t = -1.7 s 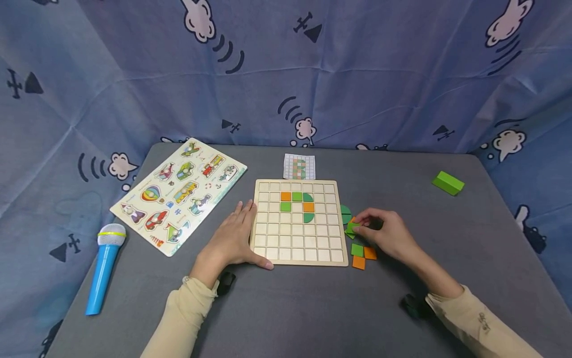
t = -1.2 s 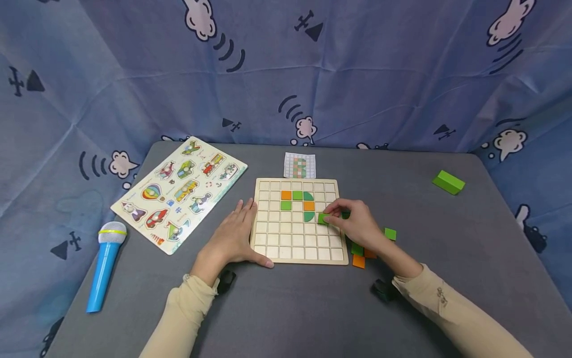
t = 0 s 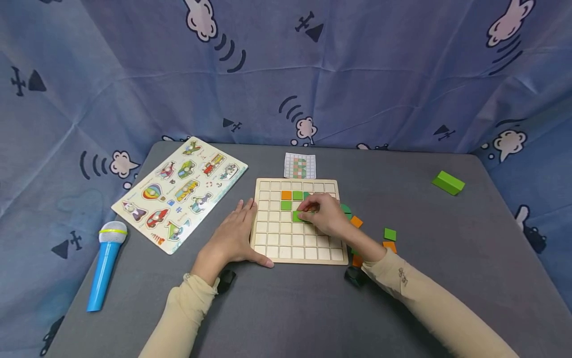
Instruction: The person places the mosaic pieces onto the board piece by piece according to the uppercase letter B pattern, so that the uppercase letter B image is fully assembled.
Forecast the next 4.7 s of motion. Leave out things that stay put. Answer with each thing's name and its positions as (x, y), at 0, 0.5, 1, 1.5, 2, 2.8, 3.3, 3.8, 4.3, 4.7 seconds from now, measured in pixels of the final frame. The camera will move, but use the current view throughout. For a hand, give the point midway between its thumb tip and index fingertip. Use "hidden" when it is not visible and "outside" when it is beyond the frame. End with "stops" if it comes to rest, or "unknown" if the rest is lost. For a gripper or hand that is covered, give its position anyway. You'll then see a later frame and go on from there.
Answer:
orange square mosaic tile: (357, 222) (357, 222) (357, 222) (357, 222) (361, 228) (339, 215) (305, 216) (290, 215) stops
right hand: (307, 214) (312, 215) (333, 219) (352, 228) (367, 227) (347, 216) (316, 215) (300, 212) (296, 214) (303, 213)

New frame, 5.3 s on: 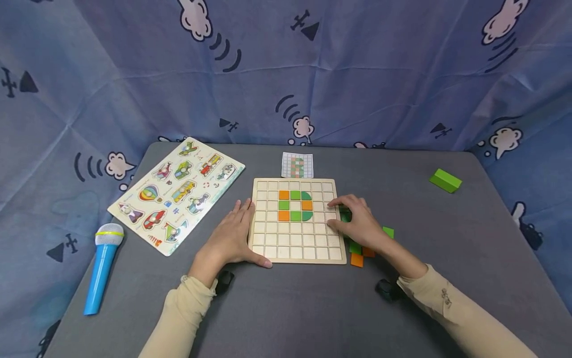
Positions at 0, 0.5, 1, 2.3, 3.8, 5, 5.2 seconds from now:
green square mosaic tile: (349, 231) (349, 231) (349, 231) (347, 228) (284, 227) stops
right hand: (337, 214) (346, 222) (357, 225) (355, 228) (295, 225) (329, 229) (348, 230)

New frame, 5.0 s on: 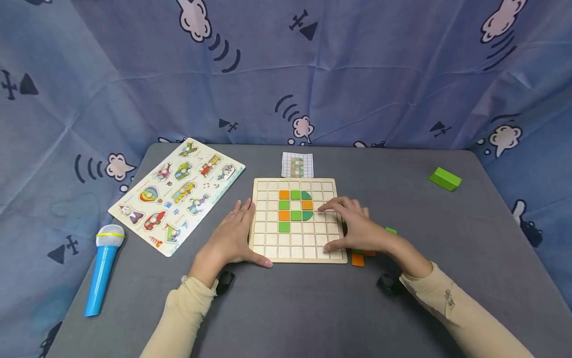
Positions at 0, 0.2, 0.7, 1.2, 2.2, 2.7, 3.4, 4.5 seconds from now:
orange square mosaic tile: (388, 245) (388, 245) (388, 245) (387, 244) (334, 223) (309, 226) (296, 226) (296, 227)
right hand: (329, 229) (348, 229) (383, 235) (392, 247) (338, 225) (314, 229) (303, 229) (347, 223)

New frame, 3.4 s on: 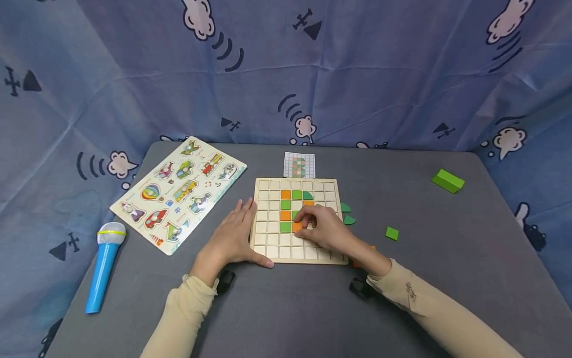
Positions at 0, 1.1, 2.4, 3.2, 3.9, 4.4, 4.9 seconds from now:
teal quarter-circle mosaic tile: (349, 220) (349, 220) (349, 220) (320, 220) (310, 226) stops
right hand: (305, 230) (349, 224) (354, 223) (327, 222) (319, 226) (319, 228) (325, 226)

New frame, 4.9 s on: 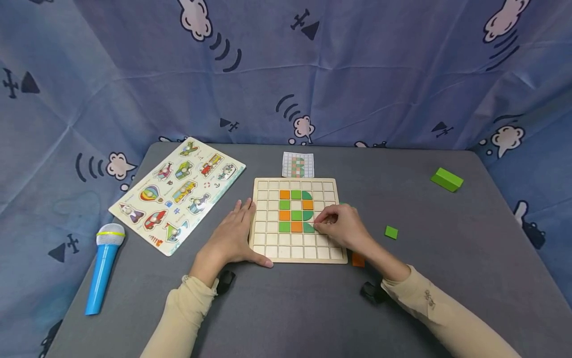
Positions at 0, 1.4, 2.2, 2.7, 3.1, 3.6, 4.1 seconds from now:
green square mosaic tile: (357, 248) (357, 248) (356, 245) (336, 231) (317, 235) (309, 238) (308, 239)
right hand: (324, 225) (376, 237) (366, 243) (347, 229) (328, 233) (321, 237) (322, 238)

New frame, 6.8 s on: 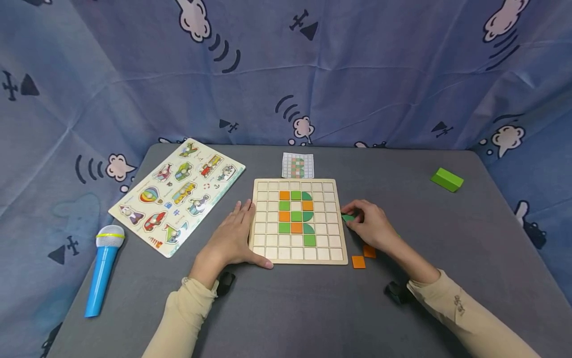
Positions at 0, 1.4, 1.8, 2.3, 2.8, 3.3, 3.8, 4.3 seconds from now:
teal quarter-circle mosaic tile: (348, 218) (311, 252) stops
orange square mosaic tile: (370, 252) (370, 252) (370, 252) (370, 252) (370, 252) (370, 252) (370, 251) (359, 244)
right hand: (354, 217) (321, 250) (319, 250) (320, 247) (336, 239) (367, 239) (375, 252) (365, 246)

